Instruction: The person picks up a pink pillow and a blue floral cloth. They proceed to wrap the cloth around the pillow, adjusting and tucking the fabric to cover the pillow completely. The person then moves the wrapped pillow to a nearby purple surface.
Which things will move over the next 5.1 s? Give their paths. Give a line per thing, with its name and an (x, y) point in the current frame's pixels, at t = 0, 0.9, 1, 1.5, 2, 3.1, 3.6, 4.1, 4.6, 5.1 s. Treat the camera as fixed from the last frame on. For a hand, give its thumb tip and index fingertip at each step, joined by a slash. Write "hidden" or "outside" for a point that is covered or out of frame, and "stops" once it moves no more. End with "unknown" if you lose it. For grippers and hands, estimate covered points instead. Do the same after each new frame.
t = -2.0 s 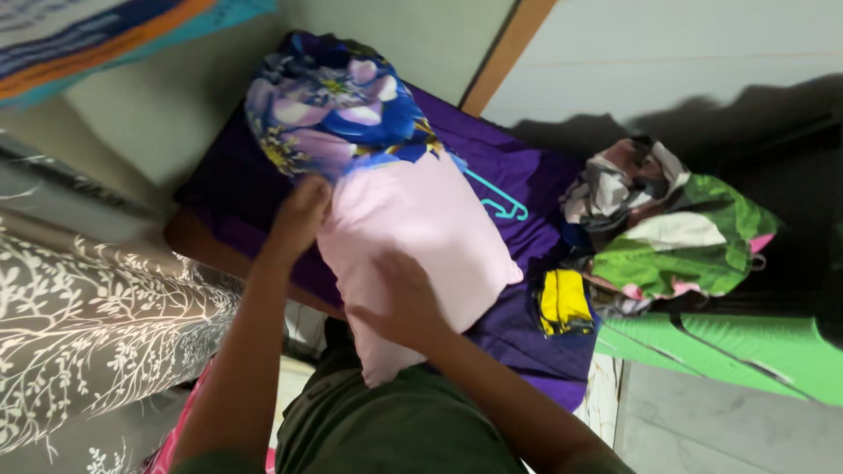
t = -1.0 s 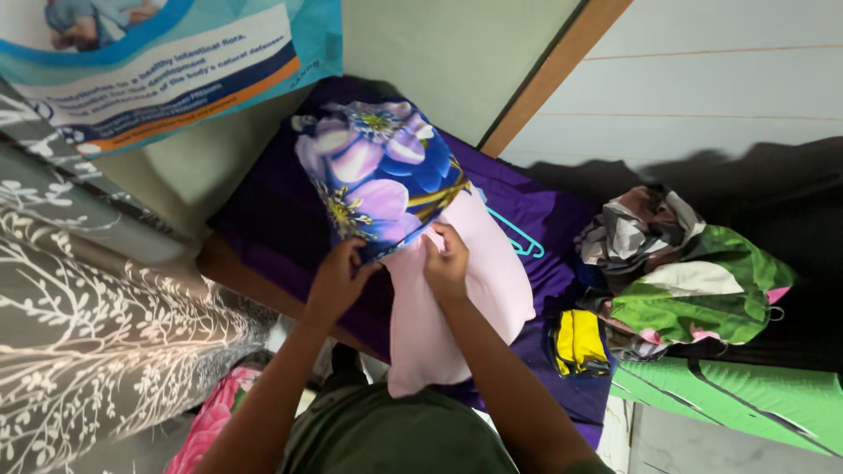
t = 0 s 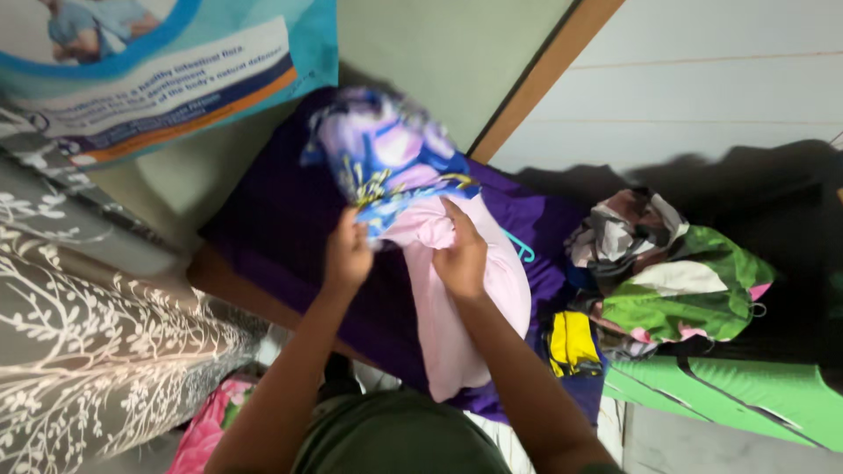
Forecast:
pink pillow: (445, 290) (445, 310) (442, 325) (462, 277) (448, 279) (481, 234) (467, 255) (399, 182) (316, 261) (330, 275)
blue floral pillowcase: (389, 158) (378, 180) (367, 181) (401, 163) (426, 133) (429, 145) (425, 138) (387, 57) (338, 138) (334, 145)
left hand: (364, 221)/(359, 206) (377, 282)/(366, 259) (378, 284)/(374, 262) (392, 277)/(380, 267) (414, 287)/(411, 286) (432, 312)/(420, 289) (400, 298)/(398, 276) (432, 321)/(428, 298) (406, 327)/(403, 311) (416, 384)/(421, 350)
right hand: (436, 240)/(441, 204) (408, 251)/(418, 234) (404, 276)/(420, 252) (468, 251)/(465, 230) (443, 218)/(453, 194) (424, 280)/(428, 243) (457, 311)/(486, 280) (433, 246)/(450, 199) (416, 279)/(419, 263) (416, 276)/(412, 277)

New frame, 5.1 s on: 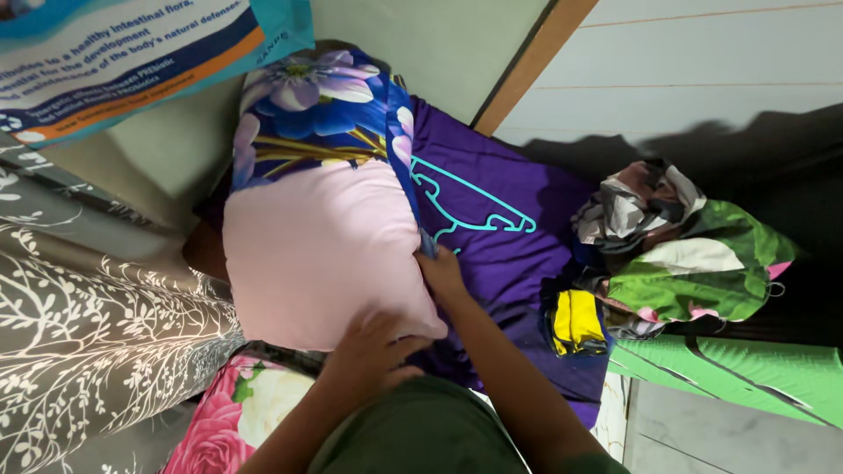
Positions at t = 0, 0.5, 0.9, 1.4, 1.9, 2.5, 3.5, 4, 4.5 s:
pink pillow: (323, 250) (312, 242) (330, 242) (306, 232) (315, 253) (344, 255) outside outside outside
blue floral pillowcase: (327, 112) (342, 113) (373, 120) (358, 112) (366, 136) (376, 126) (344, 365) outside outside
left hand: (412, 361)/(417, 327) (407, 261)/(408, 244) (413, 280)/(418, 258) (394, 241)/(390, 204) (399, 235)/(391, 218) (291, 170)/(275, 148) outside outside outside
right hand: (415, 251)/(411, 252) (414, 289)/(414, 296) (414, 312)/(416, 313) (396, 185)/(402, 172) (408, 242)/(405, 238) (422, 213)/(436, 210) (485, 348)/(476, 357) (434, 460)/(439, 457) outside

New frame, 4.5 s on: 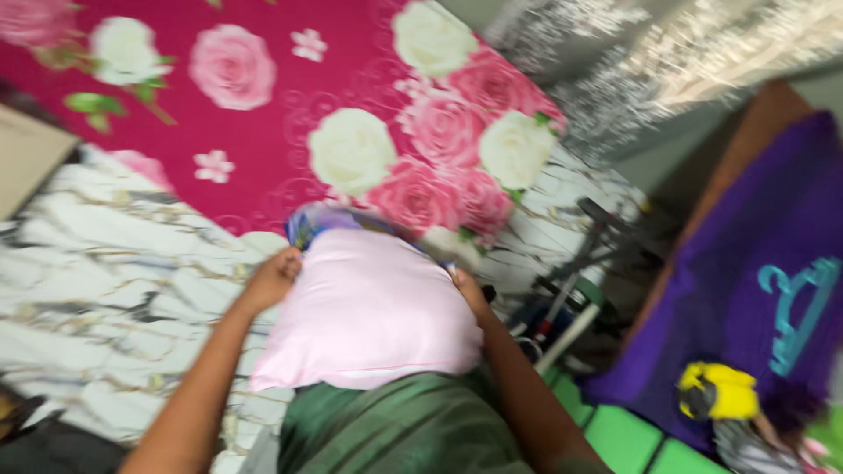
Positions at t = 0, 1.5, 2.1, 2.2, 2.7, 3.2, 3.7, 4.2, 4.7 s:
pink pillow: (369, 305) (413, 385) (279, 404) (274, 402) (42, 446) (38, 274) outside (5, 228) (46, 247)
blue floral pillowcase: (340, 221) (319, 295) (119, 371) (105, 346) outside outside outside outside outside
left hand: (300, 264)/(305, 264) (385, 375)/(378, 371) (236, 360)/(237, 354) (223, 370)/(222, 361) (25, 339)/(20, 328) outside outside outside/(25, 199) outside
right hand: (446, 272)/(442, 272) (393, 315)/(399, 297) (262, 396)/(260, 355) (234, 371)/(236, 340) outside (30, 224)/(22, 210) (28, 86)/(36, 90) outside outside

